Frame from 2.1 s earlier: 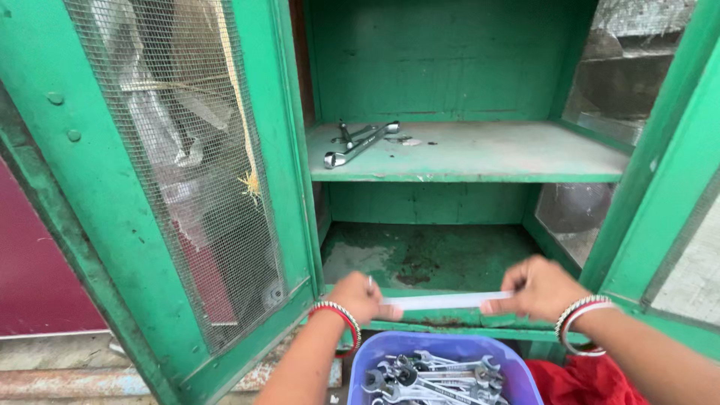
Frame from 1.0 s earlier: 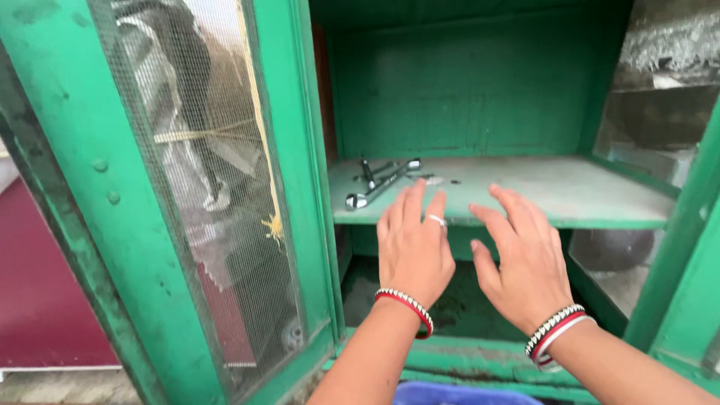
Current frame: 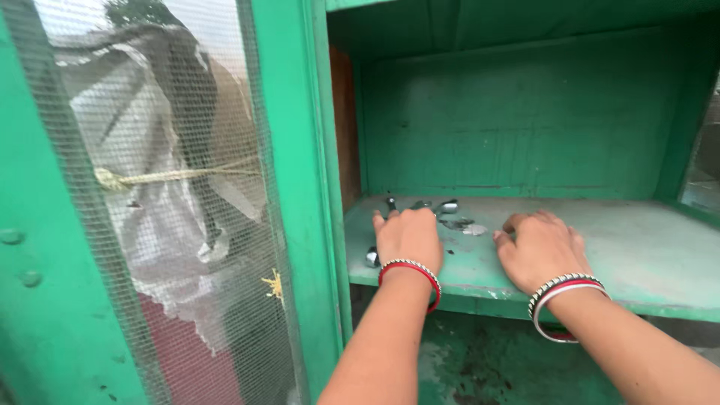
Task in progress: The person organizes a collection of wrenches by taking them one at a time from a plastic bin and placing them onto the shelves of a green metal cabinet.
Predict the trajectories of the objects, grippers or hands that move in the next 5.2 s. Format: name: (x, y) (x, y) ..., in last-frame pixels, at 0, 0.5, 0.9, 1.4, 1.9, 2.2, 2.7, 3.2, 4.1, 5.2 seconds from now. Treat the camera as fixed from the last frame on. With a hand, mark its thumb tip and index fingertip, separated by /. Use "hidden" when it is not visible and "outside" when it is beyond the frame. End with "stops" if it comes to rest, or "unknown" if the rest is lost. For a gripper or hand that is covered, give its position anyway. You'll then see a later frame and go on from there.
large silver ring wrench: (412, 230) (411, 227) (449, 220) (459, 231) (494, 257) (531, 394) outside outside stops
left hand: (422, 238)/(423, 233) (415, 234)/(420, 232) (432, 231)/(447, 211) (460, 230)/(455, 213) (510, 262)/(481, 247) (553, 394)/(521, 374) outside outside (481, 227)/(463, 207) (439, 229)/(434, 219)
right hand: (499, 235)/(510, 229) (506, 237)/(510, 237) (504, 239)/(516, 196) (490, 233)/(515, 231) (524, 253)/(546, 254) (566, 380)/(588, 377) outside outside (497, 235)/(489, 210) (514, 238)/(509, 228)

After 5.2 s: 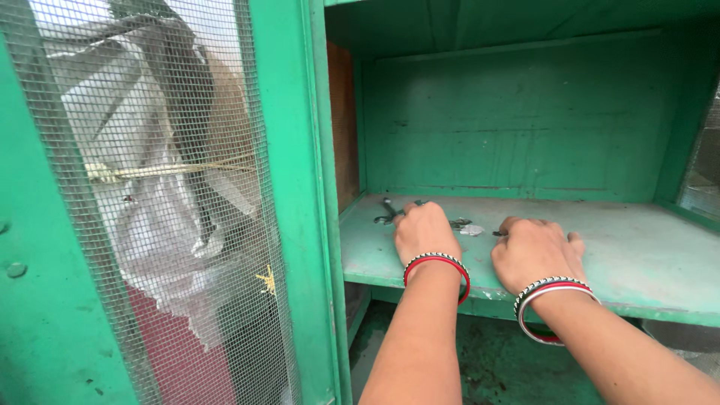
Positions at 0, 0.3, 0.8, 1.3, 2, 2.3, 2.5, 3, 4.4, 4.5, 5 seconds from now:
medium silver ring wrench: (393, 210) (398, 211) (456, 206) (496, 230) (520, 282) (529, 383) outside outside hidden hidden hidden
left hand: (435, 235)/(430, 225) (427, 226)/(418, 216) (428, 219)/(431, 201) (467, 221)/(455, 217) (509, 317)/(478, 312) outside outside outside (473, 230)/(436, 210) (472, 224)/(437, 212) (457, 226)/(436, 225)
right hand: (510, 247)/(506, 235) (513, 245)/(507, 236) (503, 245)/(516, 196) (500, 239)/(515, 230) (547, 320)/(549, 310) outside outside outside (498, 237)/(520, 218) (501, 234)/(523, 216) (507, 236)/(525, 225)

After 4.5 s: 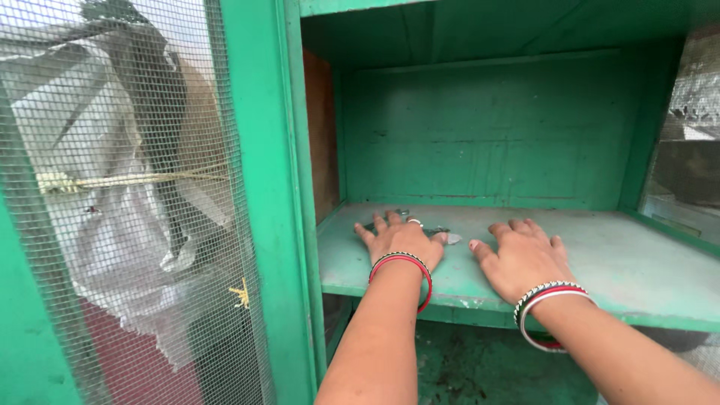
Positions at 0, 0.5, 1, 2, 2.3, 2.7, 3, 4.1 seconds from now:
small combination wrench: (380, 222) (380, 222) (380, 222) (391, 217) (391, 217) (440, 245) (444, 236) (455, 263)
left hand: (449, 233)/(415, 222) (434, 235)/(415, 235) (463, 234)/(447, 223) (392, 235)/(388, 226) (392, 234)/(388, 230) (412, 247)/(410, 236) (395, 237)/(364, 233) (445, 263)/(441, 236)
right hand: (476, 243)/(497, 224) (482, 244)/(499, 233) (501, 252)/(510, 237) (492, 246)/(493, 235) (467, 249)/(471, 223) (462, 255)/(457, 223) (448, 275)/(433, 250) (438, 311)/(475, 288)

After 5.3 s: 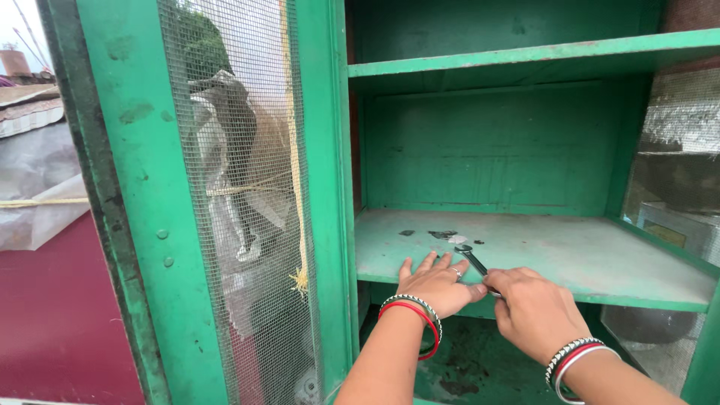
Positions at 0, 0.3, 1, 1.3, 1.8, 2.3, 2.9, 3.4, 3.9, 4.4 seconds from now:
small combination wrench: (479, 268) (476, 264) (484, 269) (492, 277) (550, 377) outside outside outside outside hidden
left hand: (486, 287)/(463, 259) (484, 289)/(460, 258) (479, 339)/(460, 252) (472, 347)/(463, 253) outside/(484, 319) outside outside outside outside outside
right hand: (504, 301)/(488, 283) (504, 296)/(483, 272) (504, 292)/(490, 278) (504, 296)/(503, 285) (590, 373)/(581, 358) outside outside outside outside outside

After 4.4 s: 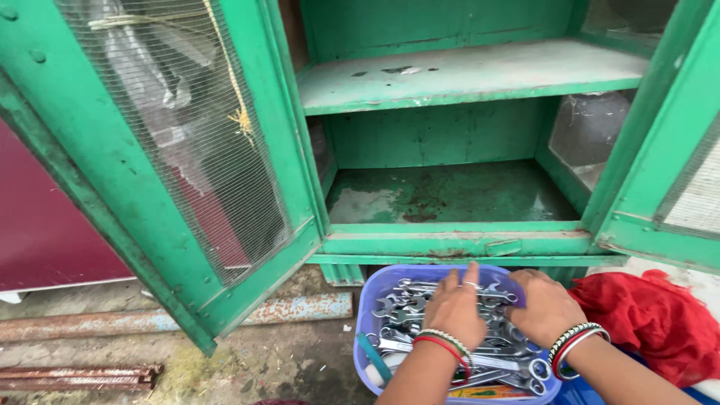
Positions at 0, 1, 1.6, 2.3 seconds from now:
red cloth: (650, 324) (656, 314) (641, 253) (548, 161)
left hand: (472, 322)/(464, 262) (565, 318)/(546, 275) (608, 263)/(596, 235) (481, 194)/(467, 160)
right hand: (505, 311)/(509, 274) (596, 330)/(597, 313) (570, 233)/(562, 231) (591, 186)/(576, 159)

